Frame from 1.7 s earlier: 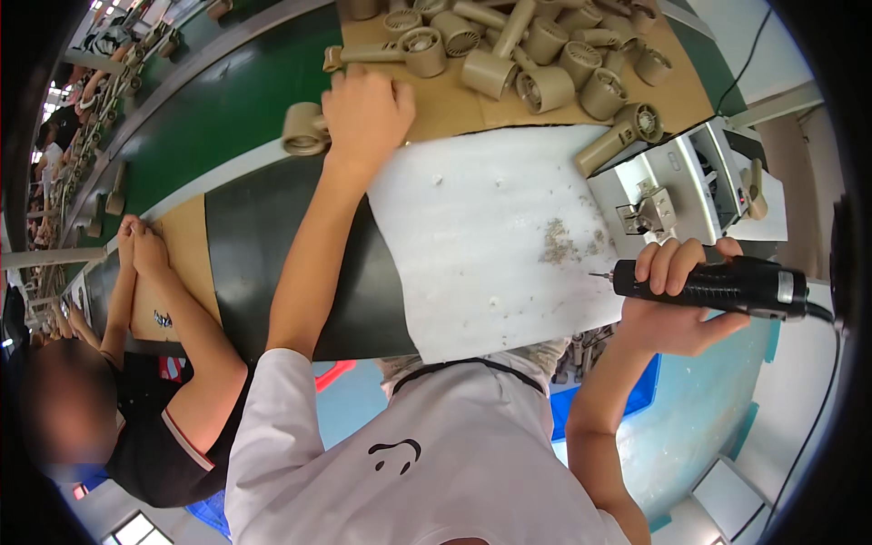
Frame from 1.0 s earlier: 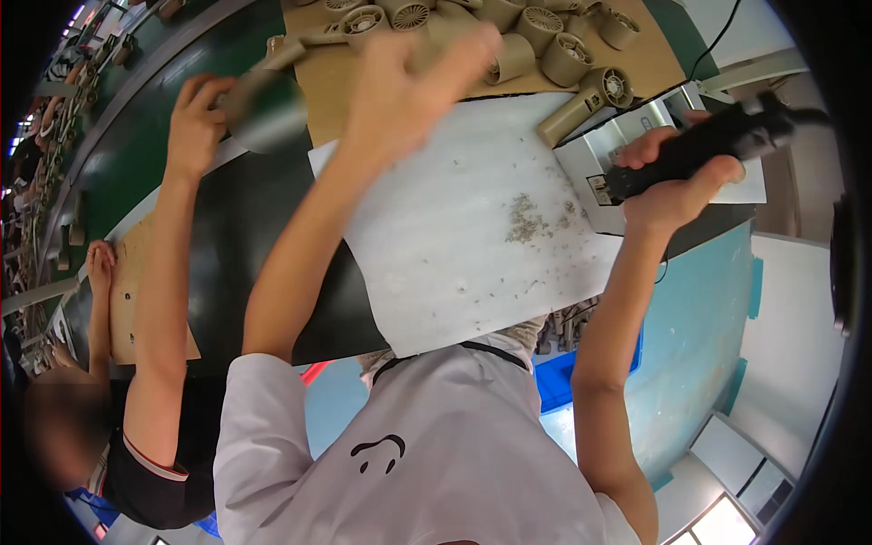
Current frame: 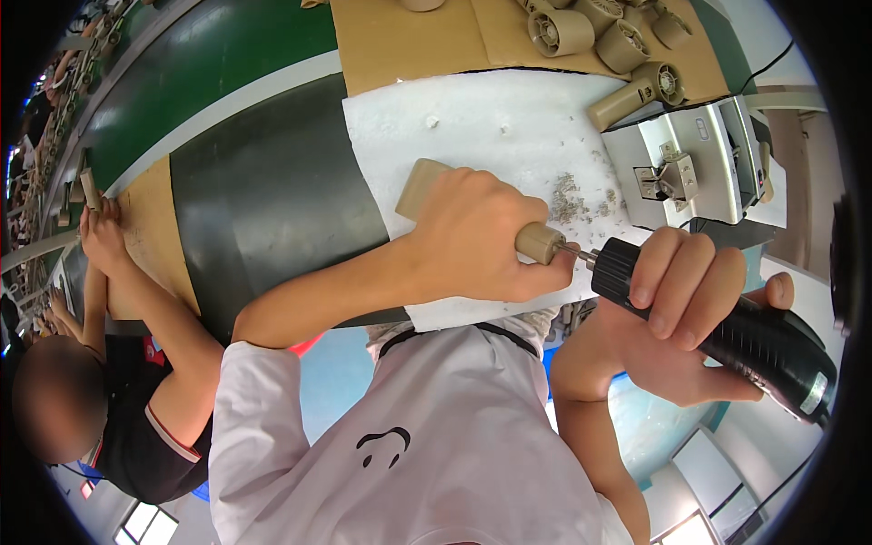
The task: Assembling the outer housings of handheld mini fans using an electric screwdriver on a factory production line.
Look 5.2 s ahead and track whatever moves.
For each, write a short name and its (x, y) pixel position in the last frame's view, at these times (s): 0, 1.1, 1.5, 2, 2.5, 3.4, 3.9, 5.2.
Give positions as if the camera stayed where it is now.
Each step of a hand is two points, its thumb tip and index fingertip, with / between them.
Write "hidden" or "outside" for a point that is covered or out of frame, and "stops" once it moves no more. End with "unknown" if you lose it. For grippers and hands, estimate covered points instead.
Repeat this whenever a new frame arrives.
black electric screwdriver: (711, 324) (755, 222) (747, 182) (704, 323) (693, 306) (744, 193) (745, 188) (718, 264)
tan handheld mini fan: (470, 214) (473, 204) (475, 204) (463, 206) (461, 204) (451, 183) (455, 185) (278, 92)
left hand: (545, 253)/(507, 246) (553, 238)/(519, 237) (550, 238)/(516, 238) (542, 240)/(517, 237) (553, 243)/(521, 235) (543, 219)/(504, 228) (541, 219)/(504, 226) (386, 35)/(361, 60)
right hand: (768, 403)/(790, 285) (794, 285)/(772, 170) (798, 235)/(760, 144) (786, 380)/(773, 306) (768, 385)/(767, 277) (788, 256)/(757, 151) (796, 241)/(757, 148) (758, 309)/(746, 214)

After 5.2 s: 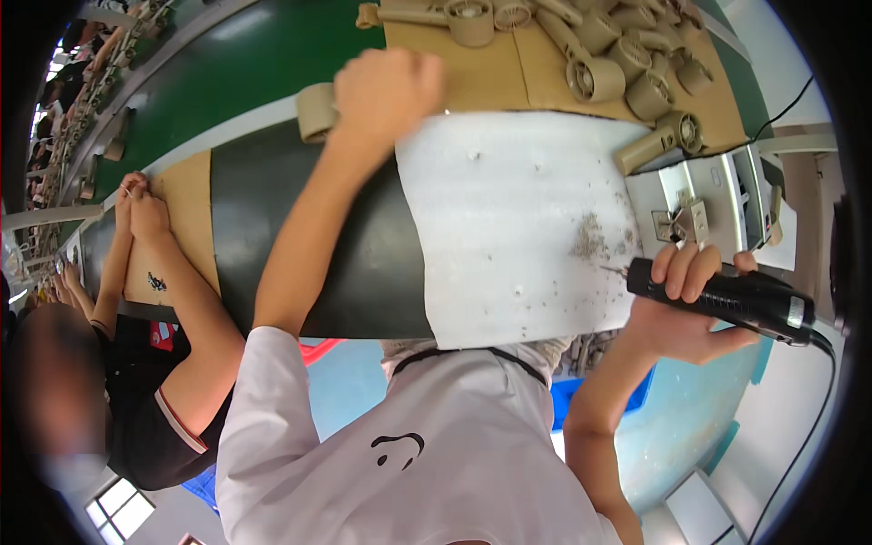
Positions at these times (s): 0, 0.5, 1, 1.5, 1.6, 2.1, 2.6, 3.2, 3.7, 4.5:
black electric screwdriver: (722, 297) (779, 274) (765, 242) (727, 344) (722, 341) (705, 339) (772, 250) (729, 315) (704, 330) (775, 287)
tan handheld mini fan: (341, 109) (306, 21) (306, 21) hidden hidden hidden hidden hidden hidden hidden
tan handheld mini fan: (443, 18) (443, 21) (489, 91) (507, 232) (505, 230) (505, 231) (508, 224) (504, 222) (496, 221) (328, 47)
left hand: (433, 65)/(406, 85) (398, 28)/outside (512, 89)/(518, 73) (576, 273)/(533, 272) (575, 272)/(532, 271) (575, 273)/(535, 271) (579, 265)/(535, 269) (575, 242)/(539, 268) (573, 233)/(535, 258) (572, 47)/(553, 57)
right hand: (758, 339)/(749, 252) (795, 325)/(785, 225) (791, 289)/(766, 197) (780, 390)/(797, 302) (777, 403)/(788, 313) (761, 409)/(766, 309) (807, 317)/(792, 208) (778, 358)/(780, 279) (760, 397)/(762, 295) (801, 344)/(803, 246)

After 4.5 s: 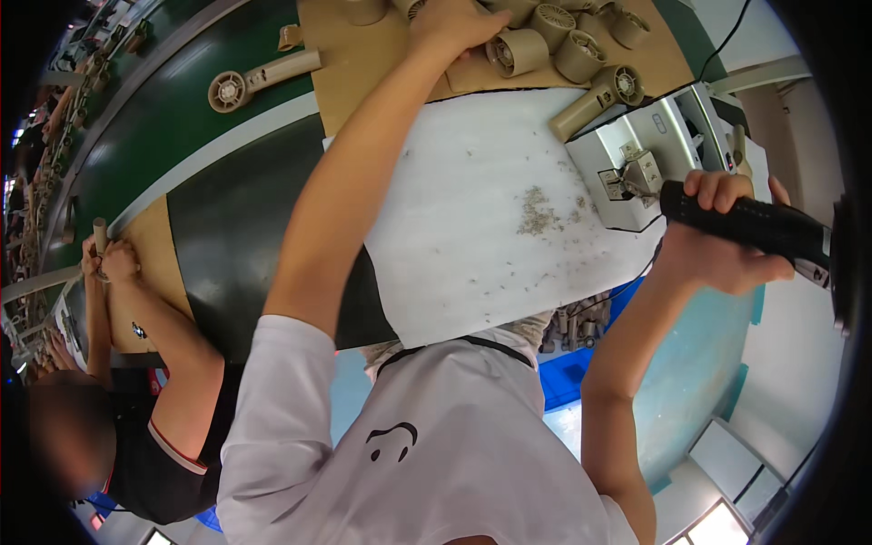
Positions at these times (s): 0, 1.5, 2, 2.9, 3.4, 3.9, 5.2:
black electric screwdriver: (747, 226) (661, 319) (739, 206) (680, 311) (664, 312) (674, 298) (703, 293)
tan handheld mini fan: (501, 44) (441, 246) (447, 244) (433, 238) (434, 240) (431, 229) (263, 136)
tan handheld mini fan: hidden (429, 76) (429, 76) (429, 76) (429, 76) (429, 76) (451, 231)
left hand: (492, 27)/(475, 41) (533, 277)/(483, 274) (530, 268)/(484, 272) (510, 237)/(482, 264) (519, 239)/(488, 265) (509, 211)/(478, 238) (534, 233)/(501, 247)
right hand: (789, 281)/(770, 177) (750, 364)/(722, 268) (785, 289)/(763, 163) (755, 362)/(751, 251) (745, 370)/(733, 261) (745, 354)/(729, 243) (781, 325)/(769, 257)

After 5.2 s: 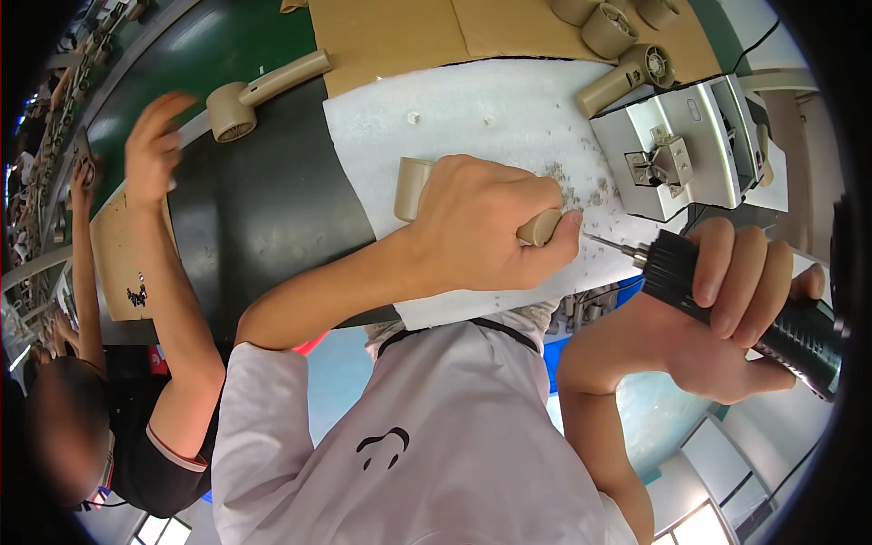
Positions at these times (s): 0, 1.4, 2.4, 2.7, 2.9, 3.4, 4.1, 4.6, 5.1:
black electric screwdriver: (738, 308) (746, 169) (706, 280) (714, 248) (736, 251) (730, 288) (702, 272) (776, 242) (758, 193)
tan handheld mini fan: (466, 206) (465, 199) (455, 190) (317, 110) (267, 64) (267, 64) (267, 64) hidden hidden
tan handheld mini fan: hidden hidden hidden hidden hidden hidden (371, 44) (423, 43) (431, 205)
tan handheld mini fan: hidden hidden hidden hidden hidden hidden (503, 6) (490, 37) (490, 37)
left hand: (559, 216)/(522, 229) (559, 205)/(534, 221) (540, 188)/(519, 216) (434, 44)/(405, 53) outside outside (522, 97)/(531, 47) (446, 98)/(453, 59) (518, 213)/(474, 173)
right hand: (805, 354)/(811, 285) (798, 228)/(757, 129) (767, 364)/(770, 249) (764, 292)/(749, 194) (773, 292)/(758, 204) (755, 318)/(738, 249) (734, 299)/(710, 225) (798, 306)/(784, 194) (788, 245)/(753, 142)

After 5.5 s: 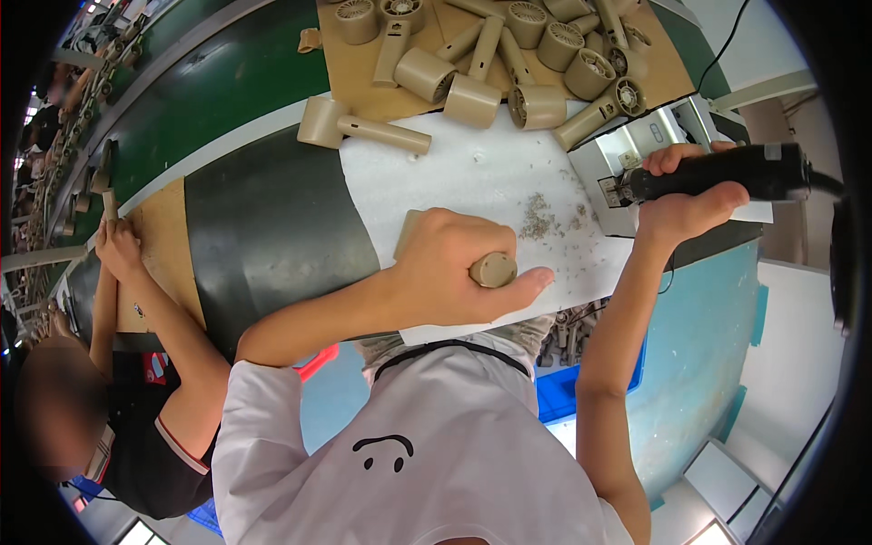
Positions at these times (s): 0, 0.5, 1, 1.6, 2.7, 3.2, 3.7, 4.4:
black electric screwdriver: (715, 174) (682, 329) (659, 316) (716, 185) (663, 296) (699, 260) (722, 191) (689, 277)
tan handheld mini fan: (452, 252) (437, 249) (440, 249) (440, 248) (437, 238) (292, 179) (268, 204) hidden
tan handheld mini fan: (354, 128) (354, 128) (354, 128) (354, 128) (354, 128) (354, 128) (347, 122) (433, 221)
left hand: (530, 279)/(495, 273) (516, 261)/(482, 275) (517, 270)/(487, 277) (525, 267)/(487, 276) (513, 241)/(490, 266) (387, 149)/(372, 157) (386, 144)/(410, 120) (510, 264)/(472, 251)
right hand: (751, 204)/(709, 141) (746, 392)/(740, 292) (731, 377)/(731, 270) (753, 218)/(716, 142) (727, 351)/(715, 246) (746, 302)/(721, 215) (758, 231)/(717, 149) (756, 334)/(741, 244)

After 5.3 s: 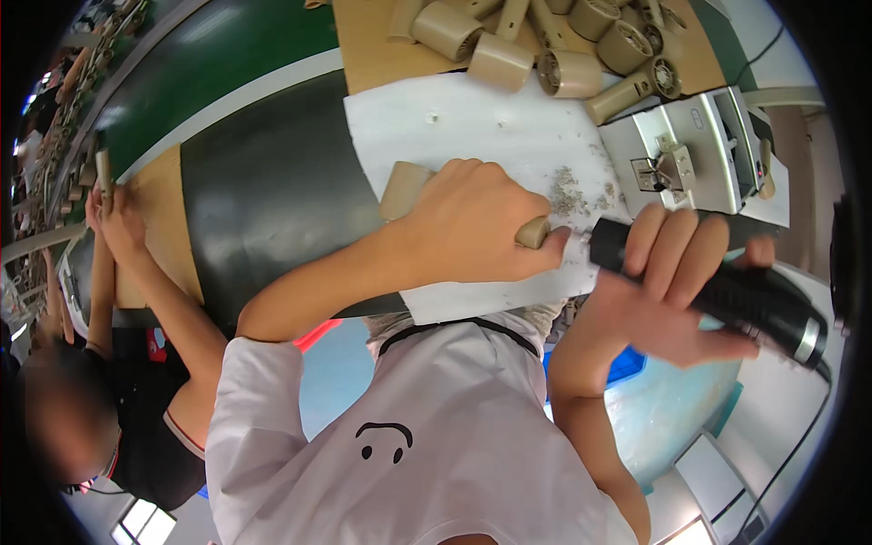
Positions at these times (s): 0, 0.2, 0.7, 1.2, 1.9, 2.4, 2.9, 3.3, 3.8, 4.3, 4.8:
black electric screwdriver: (708, 283) (762, 229) (747, 193) (709, 286) (695, 286) (724, 278) (758, 208) (763, 214) (748, 177) (757, 193) (726, 295)
tan handheld mini fan: (456, 208) (460, 205) (452, 205) (456, 206) (448, 196) (274, 64) (267, 32) (267, 32) (267, 32) hidden hidden
tan handheld mini fan: (459, 22) (459, 22) (459, 22) (459, 22) (459, 22) (459, 22) (449, 15) (469, 132) (456, 178) (459, 181) (466, 202)
left hand: (550, 243)/(507, 239) (562, 242)/(503, 237) (546, 219)/(503, 234) (549, 211)/(510, 228) (563, 200)/(519, 233) outside outside (532, 151)/(510, 147) (553, 209)/(502, 213) (541, 213)/(506, 215) (555, 233)/(508, 232)
right hand: (758, 373)/(779, 249) (789, 310)/(786, 194) (798, 247)/(755, 165) (757, 357)/(767, 250) (743, 362)/(756, 251) (751, 338)/(751, 246) (783, 261)/(759, 160) (794, 268)/(763, 161) (787, 222)/(740, 137) (795, 245)/(759, 148) (772, 373)/(779, 273)

